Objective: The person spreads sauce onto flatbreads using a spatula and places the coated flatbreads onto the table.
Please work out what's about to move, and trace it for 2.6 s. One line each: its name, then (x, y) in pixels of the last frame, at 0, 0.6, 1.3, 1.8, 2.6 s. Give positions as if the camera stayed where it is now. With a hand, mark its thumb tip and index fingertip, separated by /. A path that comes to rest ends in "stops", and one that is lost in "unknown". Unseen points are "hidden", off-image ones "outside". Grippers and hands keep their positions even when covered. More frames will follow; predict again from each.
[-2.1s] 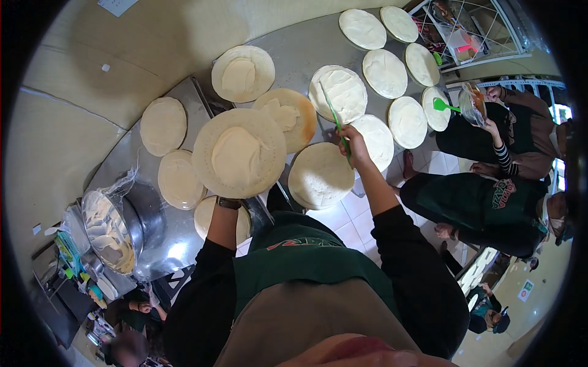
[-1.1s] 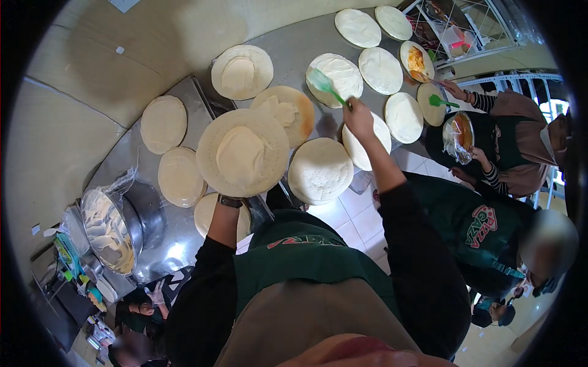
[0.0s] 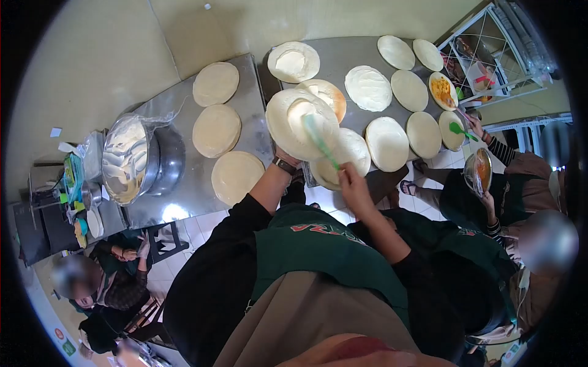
green spatula: (325, 150) (323, 179) (264, 159) (230, 162) (218, 169)
round flatbread with white sauce: hidden (275, 166) (228, 163) (218, 154) (213, 154)
right hand: (343, 171)/(343, 169) (349, 190)/(347, 183) (289, 184)/(289, 178) (243, 182)/(243, 182) (259, 186)/(241, 174)

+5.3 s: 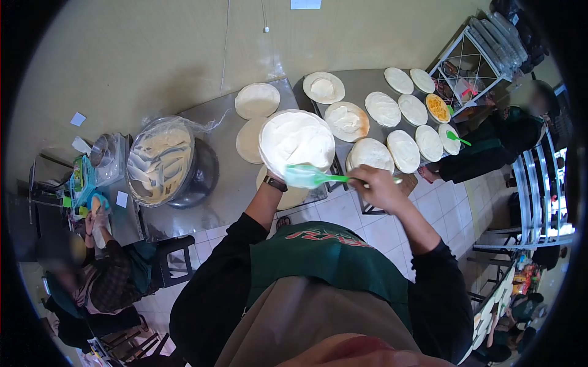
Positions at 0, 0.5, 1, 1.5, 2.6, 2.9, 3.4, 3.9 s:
green spatula: (327, 178) (379, 143) (345, 119) (345, 136) (336, 142) (333, 143) (301, 135) (350, 143)
round flatbread with white sauce: hidden hidden (312, 151) hidden (290, 141) (287, 140) (303, 144) (288, 141)
right hand: (354, 181)/(351, 176) (401, 150)/(398, 144) (368, 130)/(369, 126) (364, 160)/(362, 159) (356, 160)/(353, 161) (352, 161)/(348, 160) (327, 149)/(326, 145) (378, 157)/(376, 147)

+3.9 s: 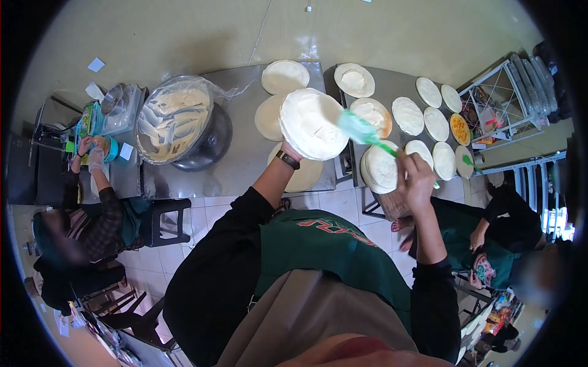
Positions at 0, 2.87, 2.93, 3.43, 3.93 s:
green spatula: (378, 142) (329, 168) (343, 158) (392, 157) (382, 135)
round flatbread with white sauce: (313, 125) (333, 133) (332, 135) (324, 131) hidden
left hand: (291, 109)/(317, 103) (317, 119)/(340, 118) (316, 122)/(339, 121) (308, 115)/(333, 112) unknown
right hand: (403, 163)/(403, 153) (353, 177)/(350, 177) (357, 171)/(353, 170) (409, 178)/(409, 168) (395, 156)/(397, 153)

